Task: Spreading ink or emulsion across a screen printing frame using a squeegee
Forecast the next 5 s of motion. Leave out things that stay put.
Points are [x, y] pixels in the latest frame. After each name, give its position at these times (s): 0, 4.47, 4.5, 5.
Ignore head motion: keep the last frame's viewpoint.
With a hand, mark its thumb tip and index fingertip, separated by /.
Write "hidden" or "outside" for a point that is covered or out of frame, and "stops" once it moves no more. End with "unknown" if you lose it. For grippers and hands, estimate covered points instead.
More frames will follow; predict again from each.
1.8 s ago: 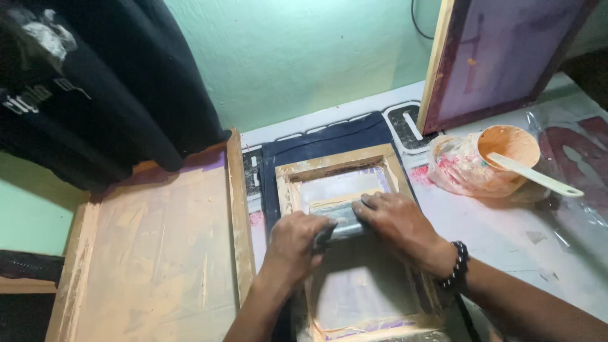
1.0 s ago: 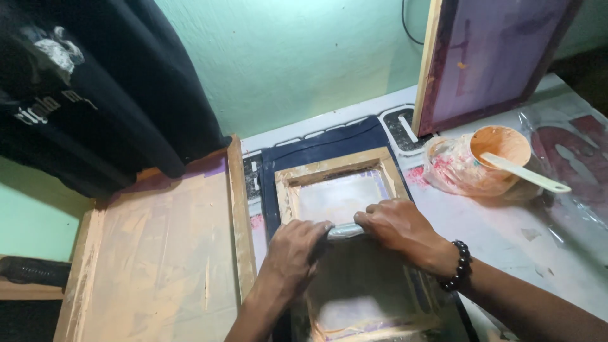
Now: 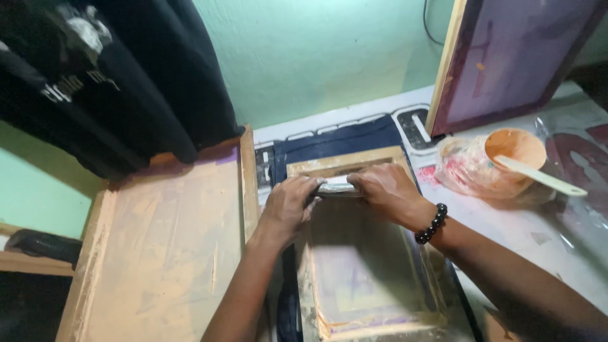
grey squeegee with ink-coated blade: [337, 193] [435, 265] stops
right hand: [354, 189]/[363, 192] [486, 332]/[485, 291] [486, 332]/[483, 294] [472, 330]/[478, 308]

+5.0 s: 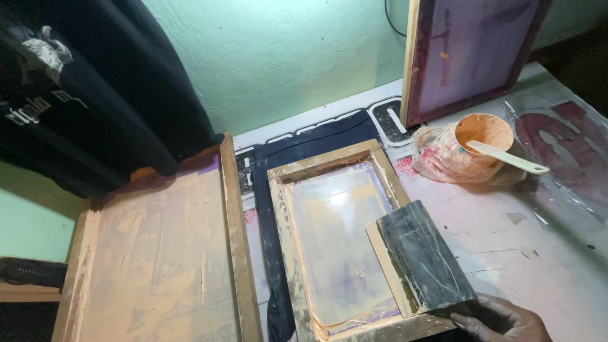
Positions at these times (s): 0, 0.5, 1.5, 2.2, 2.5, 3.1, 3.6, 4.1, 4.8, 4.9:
grey squeegee with ink-coated blade: [420, 258] [403, 229] [383, 200] [354, 126] [314, 142] [316, 156] [342, 225] [314, 179] [311, 160] [330, 195]
small wooden screen printing frame: [347, 242] [335, 221] [328, 191] stops
right hand: [456, 318]/[461, 296] [437, 279]/[441, 266] [421, 243]/[427, 209] [370, 137]/[372, 126] [339, 146]/[331, 141] [328, 157]/[331, 151] [354, 216]/[351, 216] [329, 178]/[322, 177] [314, 157]/[330, 161] [334, 185]/[344, 188]

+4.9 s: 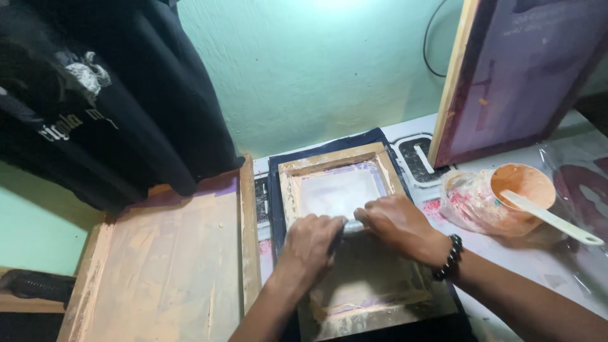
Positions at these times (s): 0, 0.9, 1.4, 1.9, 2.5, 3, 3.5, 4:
grey squeegee with ink-coated blade: [352, 232] [352, 241] [326, 198] [362, 304] [340, 215] [338, 181] [360, 263] [358, 272]
left hand: [332, 237]/[342, 223] [333, 251]/[337, 243] [313, 209]/[313, 201] [354, 325]/[349, 312] [337, 235]/[334, 234] [326, 191]/[326, 182] [339, 277]/[349, 253] [332, 267]/[339, 256]
right hand: [357, 222]/[368, 225] [374, 231]/[372, 236] [334, 189]/[343, 193] [373, 291]/[378, 287] [366, 217]/[359, 215] [352, 182]/[357, 174] [380, 252]/[377, 252] [381, 280]/[380, 264]

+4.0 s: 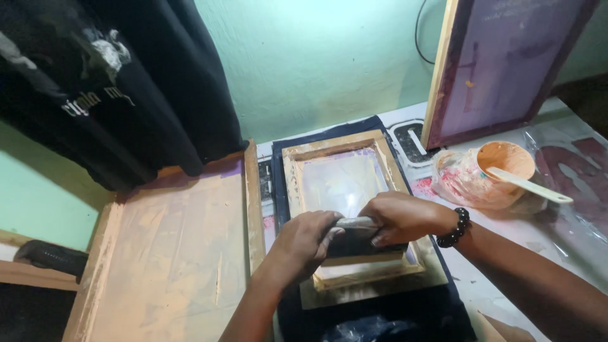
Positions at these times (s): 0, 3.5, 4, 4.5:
grey squeegee with ink-coated blade: [357, 238] [353, 179] [366, 172] [336, 168]
right hand: [378, 246]/[378, 232] [375, 196]/[373, 187] [386, 189]/[382, 174] [358, 168]/[344, 157]

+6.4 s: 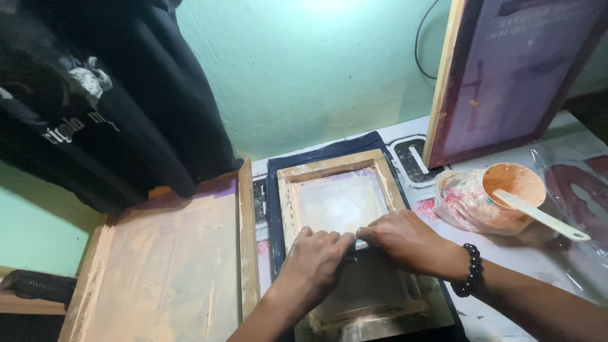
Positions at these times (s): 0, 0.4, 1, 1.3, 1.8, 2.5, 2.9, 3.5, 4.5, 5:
grey squeegee with ink-coated blade: [359, 250] [347, 206] [345, 195] [364, 281] [341, 197] [343, 186] [364, 290] [334, 228] [335, 197] [354, 242]
left hand: [342, 242]/[344, 242] [330, 214]/[338, 205] [330, 206]/[336, 197] [340, 294]/[351, 269] [333, 206]/[336, 197] [338, 198]/[335, 191] [354, 297]/[353, 277] [328, 240]/[319, 230] [317, 215]/[324, 199] [327, 252]/[340, 241]
right hand: [370, 233]/[370, 237] [351, 207]/[358, 204] [358, 196]/[352, 192] [377, 267]/[368, 265] [350, 201]/[351, 193] [347, 201]/[359, 189] [381, 275]/[371, 277] [334, 233]/[346, 228] [348, 206]/[345, 196] [368, 244]/[367, 238]

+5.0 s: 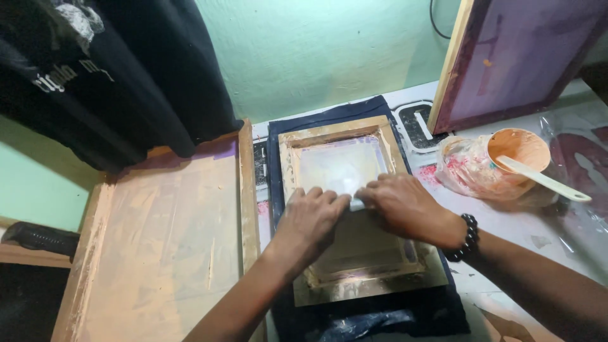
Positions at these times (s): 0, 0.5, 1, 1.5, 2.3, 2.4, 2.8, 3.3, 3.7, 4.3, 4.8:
grey squeegee with ink-coated blade: [356, 207] [355, 181] [359, 255] [328, 165] [361, 267] [365, 273] [374, 267] [374, 267] [378, 269] [387, 275] [386, 277]
left hand: [330, 214]/[344, 204] [332, 188]/[341, 179] [333, 264]/[344, 248] [307, 178]/[321, 156] [316, 294]/[280, 260] [312, 302]/[277, 269] [307, 296]/[272, 267] [316, 288]/[285, 261] [317, 294]/[299, 266] [301, 297]/[281, 277] [302, 295]/[292, 278]
right hand: [371, 208]/[370, 202] [365, 185]/[367, 177] [383, 246]/[375, 248] [345, 159]/[334, 157] [381, 280]/[368, 250] [379, 307]/[372, 263] [458, 274]/[452, 250] [444, 268]/[434, 247] [436, 276]/[435, 251] [446, 276]/[443, 257] [441, 280]/[437, 252]

